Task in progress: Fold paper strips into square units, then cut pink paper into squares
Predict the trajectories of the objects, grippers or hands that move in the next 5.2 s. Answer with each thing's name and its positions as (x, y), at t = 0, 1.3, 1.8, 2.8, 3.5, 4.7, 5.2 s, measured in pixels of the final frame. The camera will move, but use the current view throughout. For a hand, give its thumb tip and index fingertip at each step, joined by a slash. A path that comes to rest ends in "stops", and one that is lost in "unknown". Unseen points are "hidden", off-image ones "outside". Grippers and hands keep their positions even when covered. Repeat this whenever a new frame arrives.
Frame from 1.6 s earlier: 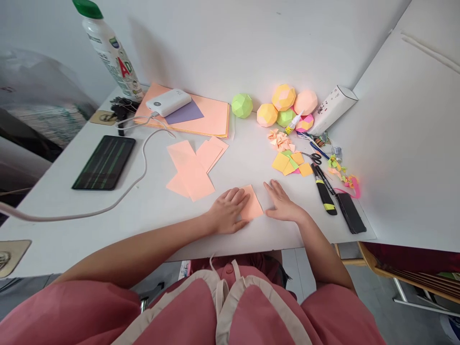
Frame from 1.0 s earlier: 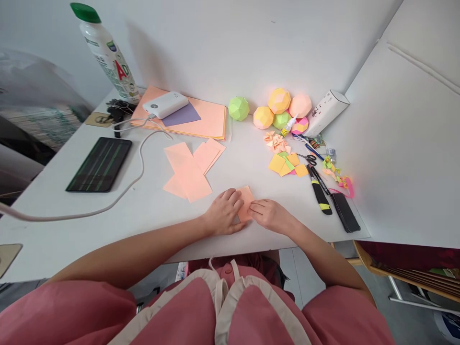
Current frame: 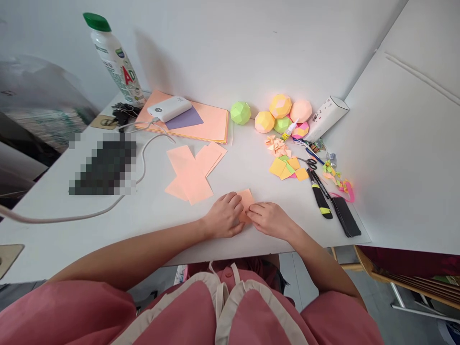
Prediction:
left hand: (244, 223)/(240, 213) (236, 218)/(238, 214) (237, 222)/(238, 218) (233, 224)/(238, 211) (234, 226)/(239, 213) stops
right hand: (254, 218)/(249, 217) (246, 192)/(245, 196) (247, 195)/(244, 200) (246, 196)/(245, 201) (247, 196)/(245, 200) (250, 196)/(244, 195) (249, 197)/(243, 194)

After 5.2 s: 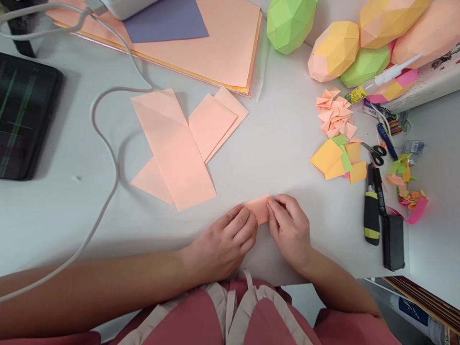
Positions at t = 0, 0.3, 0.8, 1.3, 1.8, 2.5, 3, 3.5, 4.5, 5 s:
folded peach paper: (257, 211) (257, 211) (256, 211) (257, 208) (261, 208) (264, 208) (256, 244) (265, 237) (262, 237) (265, 232)
left hand: (244, 244)/(257, 226) (245, 244)/(258, 225) (247, 241)/(258, 224) (246, 239)/(255, 226) (251, 237)/(252, 226) (260, 218)/(253, 219) (266, 230)/(257, 238) (268, 224)/(249, 231) (268, 227)/(255, 221) (262, 225)/(251, 221)
right hand: (274, 208)/(265, 201) (274, 208)/(264, 201) (273, 206)/(266, 207) (263, 213)/(268, 190) (277, 216)/(268, 204) (276, 212)/(266, 214) (271, 227)/(265, 227) (276, 218)/(272, 216) (271, 224)/(267, 225) (290, 219)/(292, 225)

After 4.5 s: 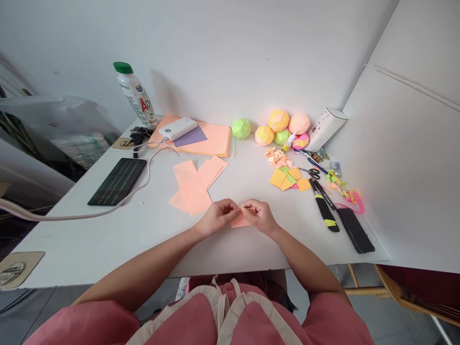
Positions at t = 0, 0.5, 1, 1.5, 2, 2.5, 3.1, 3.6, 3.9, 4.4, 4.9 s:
folded peach paper: (240, 219) (241, 216) (246, 207) (245, 205) (246, 205) (241, 204) (240, 201) (285, 191) stops
peach paper strip: (192, 187) (192, 187) (192, 187) (192, 187) (192, 187) (192, 187) (192, 187) (208, 189) (251, 200) (244, 207) (244, 203)
left hand: (241, 210)/(236, 214) (237, 207)/(232, 210) (233, 203)/(229, 206) (232, 202)/(232, 211) (233, 201)/(230, 205) (243, 215)/(240, 221) (239, 211)/(235, 218) (236, 219)/(237, 205) (229, 209)/(236, 199) (233, 210)/(241, 211) (230, 218)/(244, 205)
right hand: (243, 210)/(243, 213) (254, 205)/(256, 209) (249, 207)/(247, 211) (248, 207)/(246, 209) (249, 205)/(249, 209) (245, 212)/(245, 208) (251, 206)/(249, 207) (261, 194)/(260, 193) (241, 228)/(234, 219) (242, 230)/(232, 230) (247, 214)/(241, 210)

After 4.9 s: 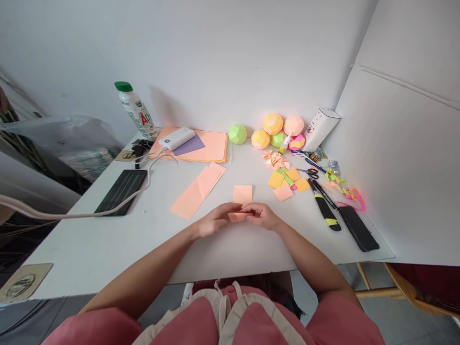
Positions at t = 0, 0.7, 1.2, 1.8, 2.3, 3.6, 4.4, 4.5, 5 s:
peach paper strip: (242, 206) (242, 211) (240, 217) (239, 220) (235, 217) (232, 213) stops
left hand: (229, 222)/(243, 209) (239, 212)/(238, 205) (238, 231)/(244, 224) (252, 251)/(246, 228) (250, 246)/(246, 225) (253, 251)/(244, 224) (252, 250)/(243, 224) (252, 250)/(243, 224) (249, 242)/(243, 227)
right hand: (246, 218)/(240, 214) (248, 207)/(250, 198) (250, 211)/(243, 210) (250, 216)/(244, 213) (249, 217)/(242, 214) (249, 216)/(242, 209) stops

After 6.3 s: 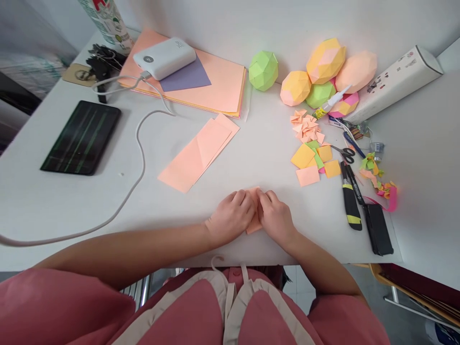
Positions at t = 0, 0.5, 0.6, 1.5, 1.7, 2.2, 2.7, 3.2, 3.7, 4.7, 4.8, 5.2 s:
left hand: (247, 206)/(247, 208) (259, 223)/(254, 202) (258, 223)/(254, 202) (257, 228)/(247, 206) (258, 228)/(248, 206) (260, 228)/(248, 206) (258, 228)/(247, 205) (259, 229)/(248, 207) (259, 228)/(250, 205) (252, 232)/(248, 208) (249, 238)/(247, 210) (249, 212)/(245, 209)
right hand: (263, 202)/(255, 190) (263, 203)/(255, 190) (263, 204)/(255, 190) (270, 215)/(280, 193) (269, 217)/(278, 193) (256, 225)/(270, 186) (261, 226)/(275, 185) (275, 218)/(276, 185) (259, 216)/(257, 196) (265, 231)/(255, 228) (265, 230)/(256, 226) (266, 217)/(261, 217)

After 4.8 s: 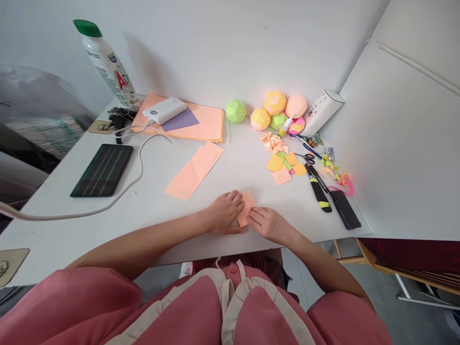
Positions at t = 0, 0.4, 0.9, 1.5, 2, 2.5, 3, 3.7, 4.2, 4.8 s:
left hand: (243, 231)/(238, 210) (240, 210)/(237, 210) (227, 216)/(236, 213) (226, 211)/(229, 211) (239, 224)/(240, 208) (238, 225)/(239, 210) (239, 229)/(239, 211) (238, 230)/(238, 211) (239, 230)/(239, 210) (237, 225)/(242, 213)
right hand: (254, 221)/(247, 220) (253, 209)/(250, 211) (249, 193)/(248, 198) (247, 193)/(244, 192) (247, 194)/(244, 197) (247, 195)/(244, 197) (250, 195)/(245, 195) (250, 195)/(244, 195) (249, 194)/(244, 196) (250, 195)/(246, 199)

